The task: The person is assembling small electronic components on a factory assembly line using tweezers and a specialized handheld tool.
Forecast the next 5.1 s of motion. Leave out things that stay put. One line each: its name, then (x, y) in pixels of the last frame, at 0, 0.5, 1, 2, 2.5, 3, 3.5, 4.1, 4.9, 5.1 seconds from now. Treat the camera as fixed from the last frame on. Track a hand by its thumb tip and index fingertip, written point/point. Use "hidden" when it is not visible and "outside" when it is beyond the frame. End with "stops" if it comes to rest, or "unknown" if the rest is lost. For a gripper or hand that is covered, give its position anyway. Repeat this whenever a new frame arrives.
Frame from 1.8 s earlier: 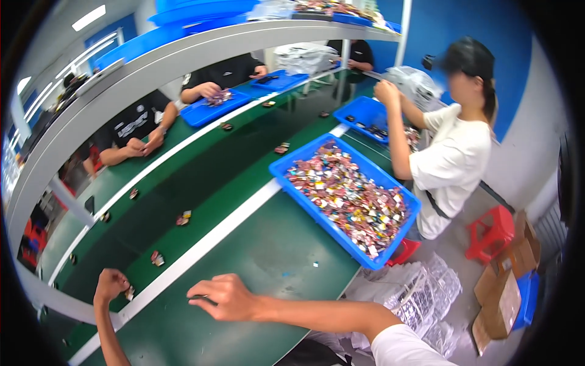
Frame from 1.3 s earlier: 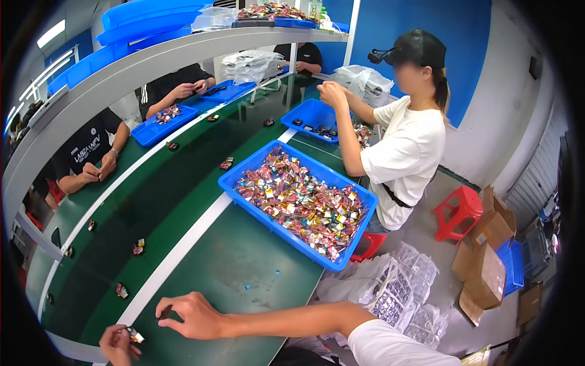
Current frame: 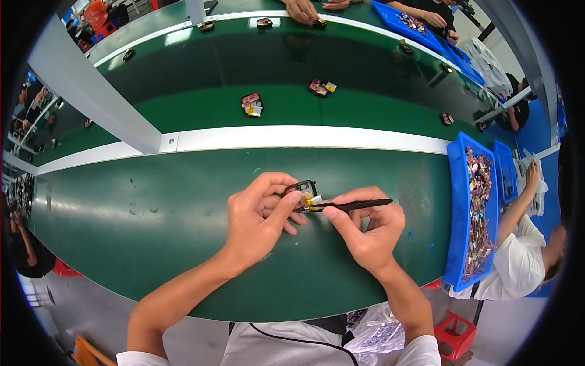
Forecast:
black tweezers: (352, 205) (355, 194) (363, 196) (385, 206) (393, 203) (402, 209) (400, 234) (437, 185) (429, 187) (426, 194)
small black electronic module with battery: (303, 195) (313, 194) (321, 195) (352, 197) (364, 196) (375, 194) (383, 196) (372, 116) (385, 114) (385, 114)
small black electronic module with battery: (321, 88) (321, 88) (321, 88) (321, 88) (321, 88) (321, 88) (321, 88) (321, 88) (332, 125) (363, 189)
left hand: (295, 193)/(295, 182) (303, 198)/(303, 184) (311, 195)/(312, 182) (337, 194)/(342, 179) (349, 193)/(351, 181) (361, 192)/(362, 179) (371, 197)/(371, 183) (366, 110)/(362, 110) (326, 115)/(321, 118) (359, 180)/(356, 176)
right hand: (330, 207)/(338, 207) (337, 199)/(343, 192) (342, 201)/(347, 196) (365, 206)/(371, 203) (373, 204)/(380, 200) (383, 209)/(389, 206) (387, 220)/(389, 221) (425, 180)/(436, 177) (416, 190)/(424, 182) (415, 201)/(418, 195)

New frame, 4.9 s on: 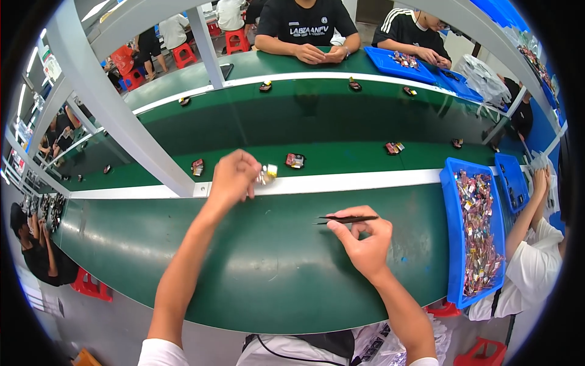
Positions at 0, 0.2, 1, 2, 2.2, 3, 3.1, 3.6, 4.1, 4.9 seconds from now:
black tweezers: (347, 220) (340, 227) (347, 236) (370, 232) (373, 237) (384, 236) (385, 236) (388, 235) (395, 250) (407, 224)
small black electronic module with battery: (265, 174) (286, 225) (317, 237) (335, 238) (338, 237) (347, 235) (348, 235) (351, 232) (359, 235) (334, 178)
left hand: (257, 166)/(255, 169) (278, 217)/(278, 214) (309, 236)/(308, 229) (329, 233)/(329, 229) (331, 231)/(332, 227) (344, 233)/(343, 223) (345, 234)/(344, 223) (349, 230)/(349, 220) (359, 231)/(357, 221) (335, 175)/(332, 173)
right hand: (334, 223)/(340, 215) (326, 233)/(331, 227) (331, 243)/(336, 236) (351, 238)/(356, 234) (353, 241)/(359, 238) (365, 240)/(370, 237) (365, 241)/(372, 237) (373, 239)/(378, 233) (377, 245)/(382, 246) (394, 227)/(402, 222)

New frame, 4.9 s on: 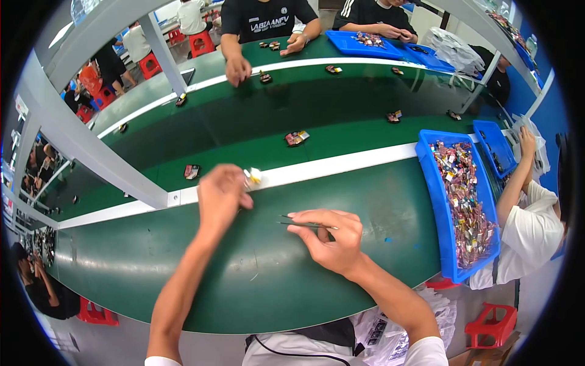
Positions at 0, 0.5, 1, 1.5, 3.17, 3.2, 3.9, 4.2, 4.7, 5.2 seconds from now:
black tweezers: (309, 225) (309, 231) (306, 230) (318, 221) (320, 221) (320, 221) (322, 228) (323, 233) stops
small black electronic module with battery: (250, 178) (212, 153) stops
small black electronic module with battery: (296, 138) (296, 138) (280, 150) (273, 231) (286, 230) (286, 230) (291, 234) (290, 234) (289, 233) (285, 234)
left hand: (242, 177)/(242, 175) (269, 137)/(263, 143) (270, 147)/(265, 151) (266, 230)/(266, 227) (280, 233)/(280, 224) (279, 234)/(279, 224) (281, 234)/(285, 227) (281, 233)/(285, 226) (279, 233)/(282, 226) (276, 234)/(279, 226)
right hand: (294, 228)/(299, 225) (292, 230)/(296, 226) (294, 232)/(299, 229) (302, 229)/(307, 222) (304, 230)/(306, 224) (304, 230)/(306, 224) (306, 236)/(309, 231) (304, 239)/(308, 235) stops

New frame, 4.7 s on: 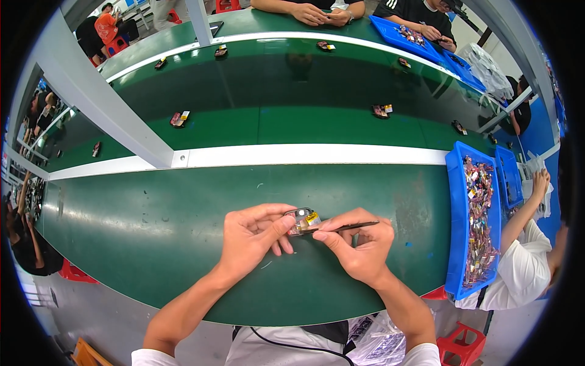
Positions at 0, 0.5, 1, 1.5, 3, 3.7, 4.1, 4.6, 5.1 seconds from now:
black tweezers: (342, 228) (338, 227) (335, 235) (327, 244) (289, 214) (312, 225) (318, 223) (334, 211) (336, 219)
small black electronic module with battery: (303, 221) (300, 221) (296, 220) (295, 224) (202, 112) (216, 119) stops
small black electronic module with battery: (381, 111) (381, 111) (381, 111) (381, 111) (381, 111) (345, 105) (328, 111) (279, 205) (287, 213)
left hand: (291, 218)/(294, 209) (288, 219)/(291, 209) (282, 216)/(287, 208) (285, 216)/(289, 209) (197, 102)/(189, 105) (315, 101)/(306, 107) (305, 109)/(300, 111) (270, 194)/(265, 198) (284, 205)/(279, 207)
right hand: (319, 231)/(326, 228) (315, 231)/(322, 227) (309, 238)/(315, 234) (305, 238)/(306, 241) (285, 218)/(291, 216) (299, 221)/(304, 219) (306, 218)/(311, 218) (316, 219)/(322, 211) (319, 222)/(326, 216)

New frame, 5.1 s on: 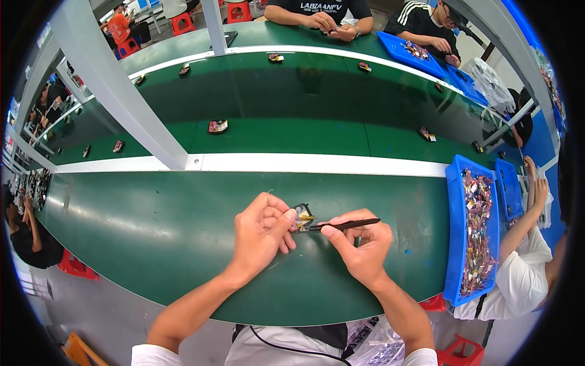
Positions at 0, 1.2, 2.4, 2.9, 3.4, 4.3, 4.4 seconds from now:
left hand: (293, 212)/(288, 214) (298, 218)/(302, 209) (296, 212)/(307, 210) (297, 213)/(307, 210) (297, 213)/(306, 209) (294, 210)/(303, 200) (294, 209)/(303, 200)
right hand: (326, 228)/(333, 223) (325, 221)/(328, 217) (319, 230)/(324, 229) (318, 230)/(323, 229) (317, 229)/(320, 229) (320, 225)/(328, 221) (320, 226)/(326, 222)

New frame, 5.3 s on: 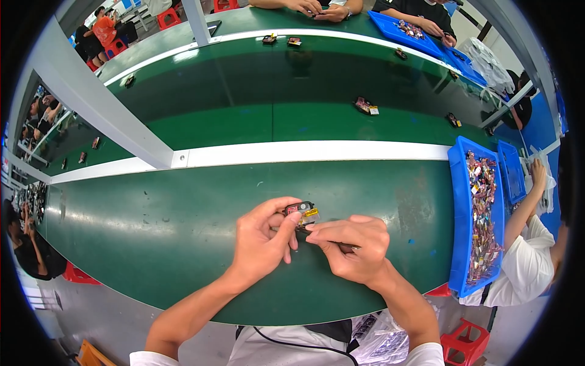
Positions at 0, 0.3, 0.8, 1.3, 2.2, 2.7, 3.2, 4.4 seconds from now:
black tweezers: (334, 241) (330, 239) (356, 209) (321, 217) (325, 216) (324, 220) (323, 210) (325, 213)
small black electronic module with battery: (303, 216) (301, 215) (292, 163) (241, 111) (228, 113) stops
small black electronic module with battery: (366, 106) (366, 106) (366, 106) (366, 106) (343, 107) (302, 201) (295, 205) (291, 200)
left hand: (298, 215)/(300, 202) (296, 214)/(300, 202) (287, 160)/(289, 155) (235, 91)/(232, 85) (310, 100)/(305, 101) (273, 189)/(272, 189) (263, 198)/(265, 193) (265, 198)/(266, 193)
right hand: (318, 234)/(317, 238) (317, 234)/(313, 236) (339, 209)/(347, 205) (311, 211)/(317, 209) (314, 214)/(322, 212) (311, 219)/(317, 216) (313, 209)/(320, 206) (312, 216)/(318, 210)

